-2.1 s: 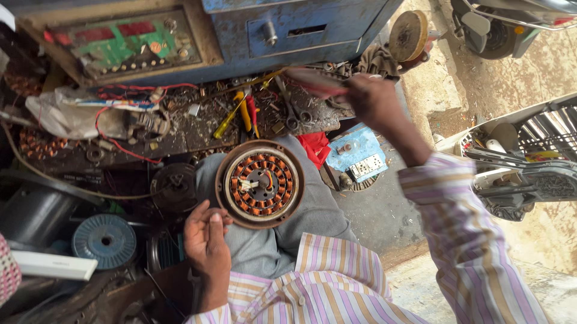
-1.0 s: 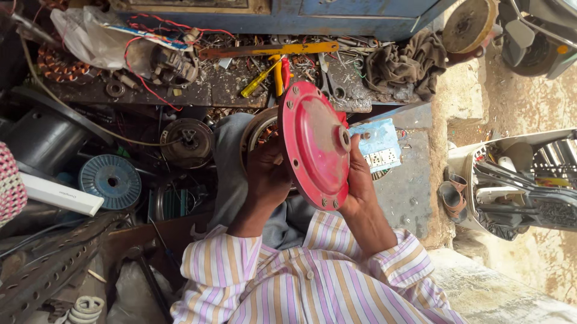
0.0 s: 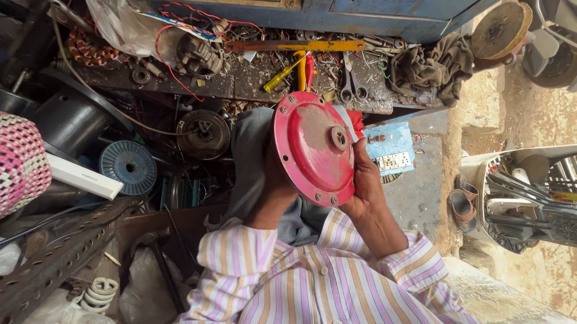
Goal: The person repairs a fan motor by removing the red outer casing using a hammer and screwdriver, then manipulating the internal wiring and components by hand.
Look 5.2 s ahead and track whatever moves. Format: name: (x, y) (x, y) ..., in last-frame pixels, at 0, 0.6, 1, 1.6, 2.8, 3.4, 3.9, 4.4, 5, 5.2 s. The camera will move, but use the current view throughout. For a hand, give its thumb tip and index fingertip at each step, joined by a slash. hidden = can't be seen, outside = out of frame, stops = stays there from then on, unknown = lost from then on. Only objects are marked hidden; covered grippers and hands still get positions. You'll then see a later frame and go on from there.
red round motor cover: (315, 148) (319, 150) (318, 148) (312, 148) (317, 133) (318, 146) (314, 144) (316, 135) (318, 145) (316, 148)
claw hammer: (160, 259) (160, 259) (160, 259) (160, 259) hidden (174, 250) (152, 252) (136, 246) (287, 191) (300, 188)
left hand: (300, 136)/(306, 118) (271, 154)/(269, 127) (272, 155)/(269, 126) (272, 158)/(266, 130) (268, 147)/(256, 121) (197, 269)/(189, 266) (169, 274)/(155, 268) (147, 269)/(122, 256) (266, 229)/(268, 203) (280, 224)/(286, 194)
right hand: (365, 138)/(333, 132) (381, 134)/(347, 124) (379, 136)/(349, 126) (353, 142)/(351, 133) (346, 155)/(375, 99) (320, 181)/(328, 113) (316, 182)/(337, 105) (318, 184)/(346, 112) (309, 187)/(341, 119) (309, 184)/(340, 122)

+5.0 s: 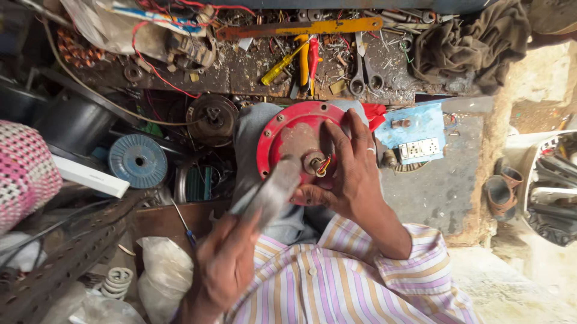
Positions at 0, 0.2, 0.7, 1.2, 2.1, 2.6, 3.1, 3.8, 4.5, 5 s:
red round motor cover: (307, 148) (305, 151) (302, 152) (303, 151) (305, 136) (306, 134) (308, 134) (307, 145) (301, 143) (305, 146)
claw hammer: (270, 198) (281, 201) (262, 189) (258, 198) (217, 156) (249, 145) (265, 196) (274, 164) (214, 310) (161, 207)
left hand: (250, 236)/(250, 211) (265, 231)/(268, 203) (255, 222)/(260, 188) (247, 221)/(250, 189) (223, 204)/(207, 178) (239, 193)/(228, 165) (254, 217)/(254, 197) (269, 204)/(273, 176) (265, 209)/(272, 175) (175, 232)/(154, 209)
right hand: (297, 192)/(331, 120) (298, 187)/(330, 124) (295, 193)/(325, 126) (295, 190)/(327, 127) (304, 180)/(344, 123) (306, 176)/(345, 123) (308, 179)/(344, 125) (312, 183)/(340, 132) stops

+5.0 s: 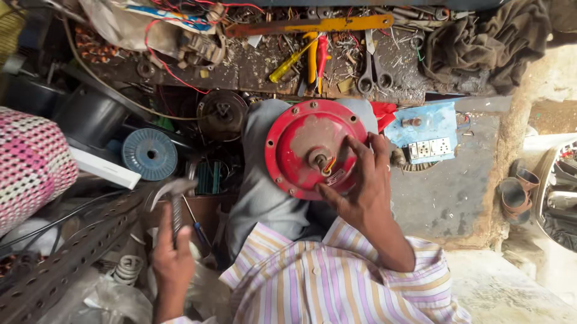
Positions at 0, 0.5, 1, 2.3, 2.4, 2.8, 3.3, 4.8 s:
red round motor cover: (316, 149) (309, 144) (314, 142) (285, 180) (287, 181) (287, 181) (297, 164) (314, 155)
claw hammer: (174, 205) (173, 241) hidden hidden hidden hidden hidden (154, 225)
left hand: (186, 228)/(167, 205) (191, 259)/(182, 249) (215, 181)/(206, 160) (265, 137)/(260, 127) (266, 138)/(260, 128) (259, 146)/(256, 134) (276, 116)/(273, 104) (318, 110)/(314, 100)
right hand: (319, 187)/(352, 137) (318, 183)/(346, 133) (320, 184)/(350, 135) (329, 166)/(312, 171) (331, 167)/(311, 166) (328, 168)/(310, 173) (342, 162)/(321, 164) (279, 55)/(269, 48)

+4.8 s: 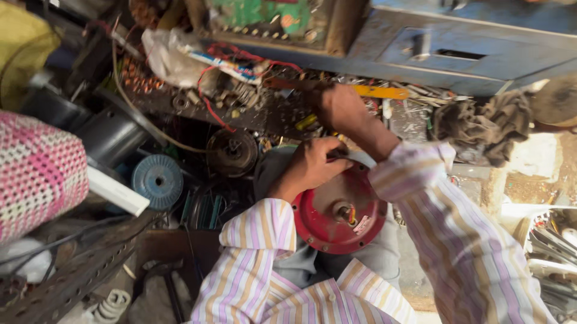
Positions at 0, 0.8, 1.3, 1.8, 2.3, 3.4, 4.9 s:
red round motor cover: (339, 207) (335, 205) (335, 201) (335, 202) (335, 201) (331, 202) (348, 187)
left hand: (348, 165)/(344, 154) (345, 162)/(347, 154) (345, 161)/(345, 155) (347, 160)/(345, 154) (347, 160)/(345, 153) (346, 160)/(344, 153) (359, 144)/(353, 137)
right hand: (315, 109)/(306, 101) (300, 104)/(288, 94) (381, 168)/(376, 164) (360, 176)/(358, 164) stops

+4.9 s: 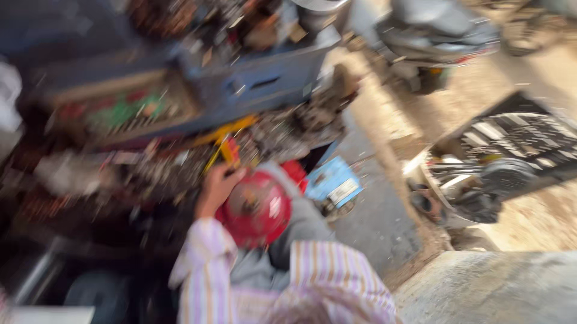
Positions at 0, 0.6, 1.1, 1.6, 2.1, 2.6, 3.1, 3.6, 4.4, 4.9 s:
red round motor cover: (254, 209) (245, 208) (241, 207) stops

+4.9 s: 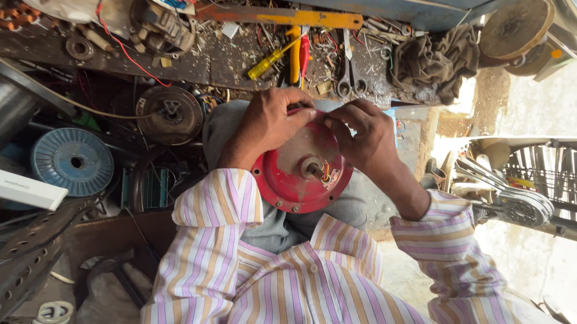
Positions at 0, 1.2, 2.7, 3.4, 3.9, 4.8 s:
red round motor cover: (302, 163) (304, 161) (307, 158) (307, 158) (317, 157) (326, 145)
yellow screwdriver: (269, 61) (269, 61) (269, 61) (269, 61) (282, 50) (350, 107)
left hand: (312, 115)/(310, 106) (314, 113)/(312, 104) (304, 110)/(306, 104) (302, 110)/(304, 103) (274, 57)/(269, 39) (347, 118)/(345, 104)
right hand: (332, 121)/(334, 118) (330, 123)/(328, 115) (331, 122)/(330, 112) (329, 118)/(337, 111) (340, 116)/(352, 107) (297, 179)/(320, 129)

